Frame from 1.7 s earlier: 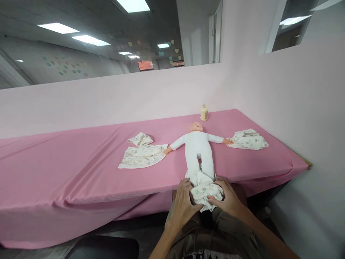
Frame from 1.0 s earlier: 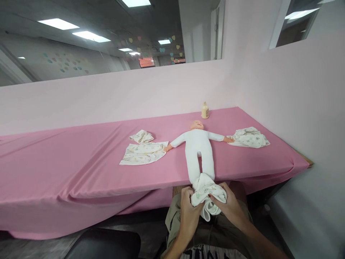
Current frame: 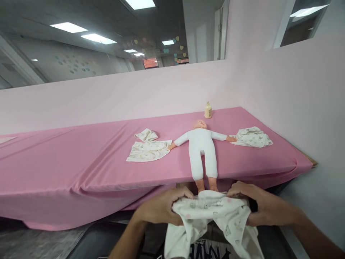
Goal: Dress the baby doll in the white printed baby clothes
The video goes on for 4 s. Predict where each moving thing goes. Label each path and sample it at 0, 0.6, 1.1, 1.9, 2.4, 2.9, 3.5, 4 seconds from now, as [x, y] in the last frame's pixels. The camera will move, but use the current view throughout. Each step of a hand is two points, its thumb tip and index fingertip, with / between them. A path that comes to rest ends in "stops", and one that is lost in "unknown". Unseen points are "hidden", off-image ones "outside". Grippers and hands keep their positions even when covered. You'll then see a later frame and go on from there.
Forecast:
white printed baby pants: [213, 218] [202, 132] [194, 140] [201, 134] [206, 143] [213, 139] [200, 172] [202, 178]
left hand: [185, 225]/[193, 204] [175, 99]/[165, 109] [185, 90]/[189, 93] [182, 103]/[161, 102] [216, 85]/[207, 107] [211, 153]/[198, 129] [199, 161]/[196, 152] [204, 167]/[198, 154]
right hand: [244, 222]/[227, 198] [225, 104]/[236, 109] [222, 115]/[221, 112] [228, 110]/[237, 116] [202, 108]/[209, 112] [208, 97]/[217, 93] [212, 136]/[211, 130] [205, 176]/[202, 168]

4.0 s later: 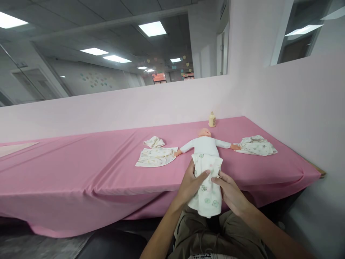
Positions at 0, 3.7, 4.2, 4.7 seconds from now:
white printed baby pants: [208, 183] [260, 147] stops
left hand: [209, 170]/[204, 159] [123, 256]/outside [122, 257]/outside [122, 257]/outside
right hand: [211, 178]/[207, 171] [231, 237]/[228, 230] stops

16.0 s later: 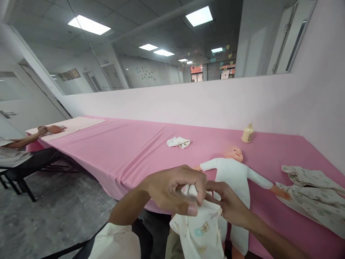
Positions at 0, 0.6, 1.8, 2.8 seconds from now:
white printed baby shirt: [199, 227] [230, 198] [189, 194] [189, 180]
left hand: [200, 211]/[196, 203] [201, 169]/[198, 156] [165, 154]/[165, 157] [213, 173]/[214, 171]
right hand: [202, 193]/[197, 195] [240, 163]/[234, 163] [222, 170]/[229, 177] [245, 173]/[240, 174]

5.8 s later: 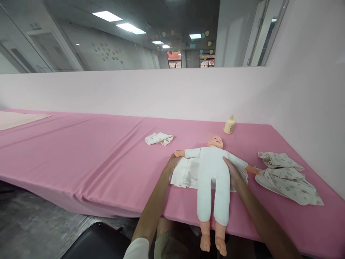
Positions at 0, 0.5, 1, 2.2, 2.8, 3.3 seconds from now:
white printed baby shirt: hidden [187, 172] [185, 172] [189, 167] [193, 162] [196, 161]

